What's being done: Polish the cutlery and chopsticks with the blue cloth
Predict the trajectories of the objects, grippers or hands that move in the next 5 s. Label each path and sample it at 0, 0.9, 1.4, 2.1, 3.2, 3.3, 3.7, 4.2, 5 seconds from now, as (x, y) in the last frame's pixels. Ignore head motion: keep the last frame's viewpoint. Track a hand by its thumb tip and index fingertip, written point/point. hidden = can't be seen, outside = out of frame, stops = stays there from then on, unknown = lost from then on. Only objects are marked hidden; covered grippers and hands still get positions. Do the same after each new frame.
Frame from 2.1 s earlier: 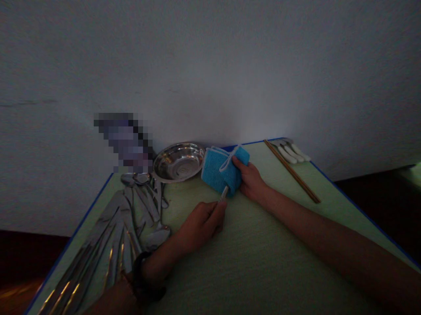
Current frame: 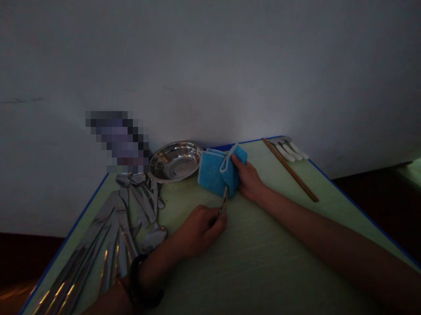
blue cloth with white trim: (221, 171) (218, 176) (219, 175) (219, 175) (216, 179) (216, 178) (237, 202) (263, 196) (244, 207)
long steel spoon: (226, 194) (224, 196) (217, 194) (221, 194) (220, 180) (219, 179) (215, 180) (225, 190) (213, 189)
left hand: (227, 216)/(216, 234) (227, 222)/(216, 238) (221, 201)/(226, 209) (224, 206)/(227, 217) (224, 198)/(220, 216) (223, 197)/(219, 215) (195, 181)/(201, 200) (208, 188)/(209, 184) (199, 183)/(200, 181)
right hand: (231, 155)/(228, 158) (227, 157)/(225, 162) (226, 160)/(224, 164) (227, 158)/(225, 163) (222, 164)/(221, 169) (222, 164)/(220, 169) (219, 185)/(223, 190) (243, 194)/(254, 196) (218, 198)/(229, 203)

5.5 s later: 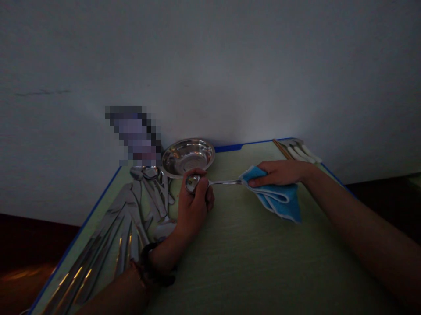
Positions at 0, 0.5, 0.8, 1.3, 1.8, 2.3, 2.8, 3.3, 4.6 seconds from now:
blue cloth with white trim: (275, 194) (264, 203) (257, 175) (244, 155) (230, 168) (238, 158) (228, 165) (242, 158) (240, 162)
long steel spoon: (224, 183) (200, 179) (211, 181) (227, 193) (228, 192) (230, 186) (224, 190) (237, 186) (233, 186)
left hand: (208, 178)/(205, 174) (216, 180)/(221, 181) (213, 181)/(218, 197) (231, 194)/(230, 213) (234, 194)/(231, 213) (234, 195)/(232, 215) (233, 192)/(232, 212) (241, 203)/(232, 222) (232, 196)/(228, 221)
right hand: (251, 186)/(264, 190) (242, 194)/(253, 198) (251, 154)/(249, 167) (264, 127)/(239, 140) (232, 166)/(225, 167) (239, 158)/(235, 155) (231, 172)/(227, 164) (246, 151)/(243, 150) (241, 155)/(236, 157)

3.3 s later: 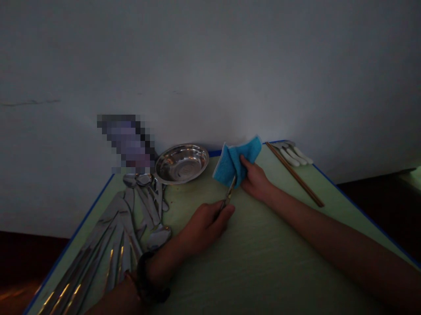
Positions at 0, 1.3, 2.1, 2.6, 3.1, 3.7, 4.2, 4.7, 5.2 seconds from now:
blue cloth with white trim: (236, 162) (233, 166) stops
long steel spoon: (230, 190) (227, 190) (226, 192) (226, 194) (227, 194) (227, 192) (227, 191) (223, 192) (219, 186)
left hand: (235, 207)/(226, 227) (226, 200)/(222, 226) (230, 202)/(225, 220) (230, 204)/(226, 222) (231, 205)/(227, 223) (229, 201)/(227, 222) (229, 201)/(226, 220) (224, 196)/(224, 212) (223, 193)/(222, 209)
right hand: (239, 155)/(236, 154) (234, 160)/(230, 161) (234, 159)/(229, 162) (231, 169)/(230, 165) (232, 164)/(228, 164) (233, 162)/(228, 164) (237, 157)/(228, 161) (231, 175)/(226, 168) (249, 150)/(229, 153)

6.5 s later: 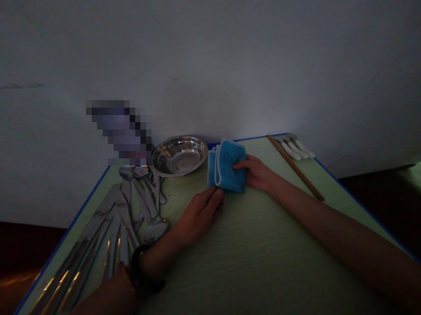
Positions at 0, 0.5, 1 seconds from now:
blue cloth with white trim: (227, 166) (219, 170) (215, 165)
left hand: (224, 190)/(222, 206) (228, 189)/(219, 207) (214, 182)/(215, 203)
right hand: (232, 169)/(228, 157) (225, 174)/(218, 164) (231, 158)/(219, 160)

